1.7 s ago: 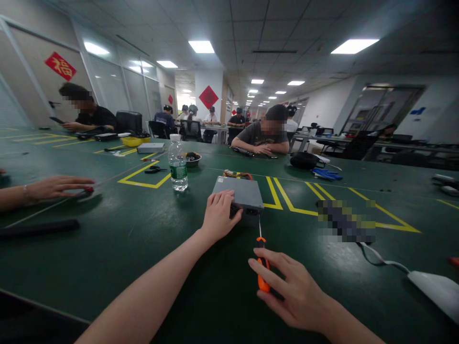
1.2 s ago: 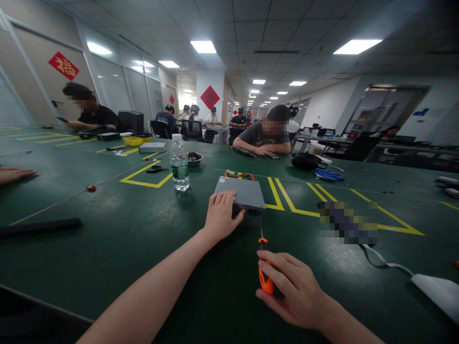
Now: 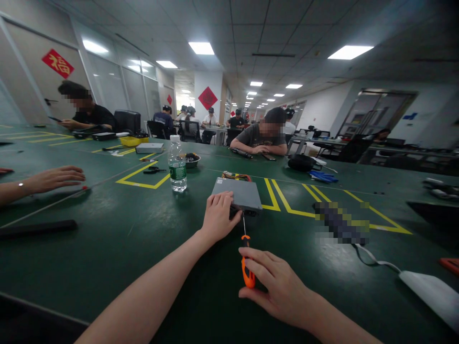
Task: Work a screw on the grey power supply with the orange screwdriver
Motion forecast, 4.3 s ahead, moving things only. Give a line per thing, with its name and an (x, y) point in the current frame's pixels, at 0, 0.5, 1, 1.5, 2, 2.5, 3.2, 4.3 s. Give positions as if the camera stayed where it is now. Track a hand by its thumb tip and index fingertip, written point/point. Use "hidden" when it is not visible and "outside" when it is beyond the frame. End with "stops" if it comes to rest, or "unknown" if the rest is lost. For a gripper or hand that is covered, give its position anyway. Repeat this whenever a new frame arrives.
right hand: (246, 290)/(242, 265) (242, 291)/(238, 269) (239, 290)/(236, 272) stops

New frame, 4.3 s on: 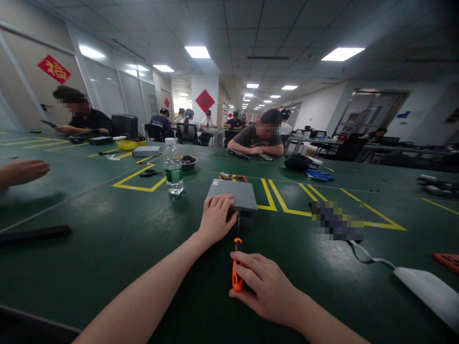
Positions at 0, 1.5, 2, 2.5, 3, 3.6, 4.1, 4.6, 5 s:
orange and black screwdriver: (237, 252) (239, 252) (240, 251) (241, 251) (239, 252) (240, 252) (243, 250) (245, 250) (255, 251)
right hand: (234, 291)/(233, 273) (235, 291)/(234, 273) (236, 292)/(234, 268) (236, 292)/(235, 269) (236, 291)/(233, 267) (237, 292)/(234, 269) (240, 288)/(238, 263) (243, 287)/(239, 261) (256, 284)/(247, 262)

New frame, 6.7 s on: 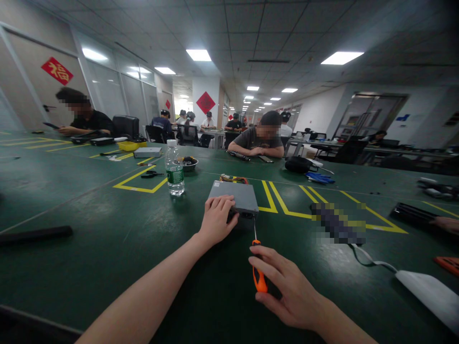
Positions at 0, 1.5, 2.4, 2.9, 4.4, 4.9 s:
orange and black screwdriver: (257, 254) (259, 254) (261, 252) (264, 252) (251, 250) (242, 252)
right hand: (259, 295)/(250, 263) (259, 291)/(250, 265) (264, 290)/(260, 264) (266, 286)/(261, 263) (252, 284)/(244, 264) (242, 289)/(234, 268)

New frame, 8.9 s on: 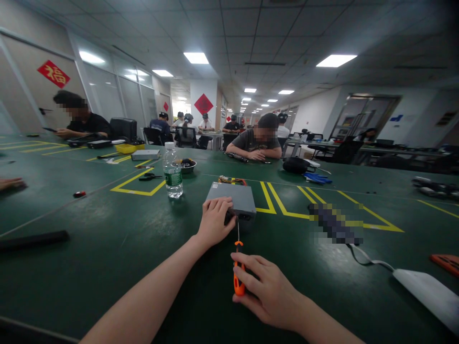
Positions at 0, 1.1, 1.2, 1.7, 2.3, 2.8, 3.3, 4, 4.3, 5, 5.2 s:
orange and black screwdriver: (239, 255) (239, 254) (240, 255) (240, 255) (238, 255) (238, 256) (238, 256) (238, 255) (241, 254) (261, 254) (261, 254)
right hand: (237, 295)/(232, 272) (239, 296)/(235, 274) (238, 297)/(235, 272) (239, 297)/(237, 272) (237, 298)/(232, 274) (239, 298)/(234, 271) (236, 297)/(232, 272) (238, 295)/(229, 273) (240, 297)/(237, 272) (263, 285)/(253, 266) (263, 287)/(253, 267)

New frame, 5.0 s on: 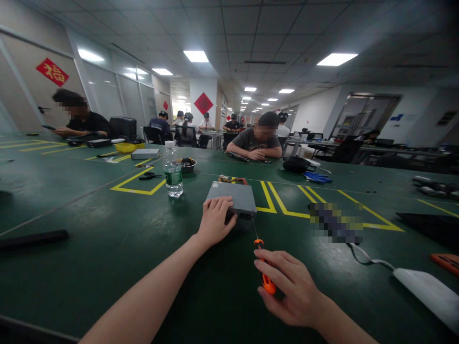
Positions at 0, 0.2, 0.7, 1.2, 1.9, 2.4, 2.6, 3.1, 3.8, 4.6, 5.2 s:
orange and black screwdriver: (262, 253) (262, 253) (261, 253) (257, 255) (258, 255) (252, 255) (252, 255) (254, 255) (260, 254) stops
right hand: (264, 285)/(254, 266) (265, 286)/(254, 266) (265, 287)/(254, 265) (253, 297)/(252, 272) (255, 298)/(254, 270) (247, 298)/(248, 270) (251, 296)/(247, 267) (250, 291)/(249, 270) (259, 288)/(259, 267) (259, 293)/(255, 268) (250, 300)/(253, 274)

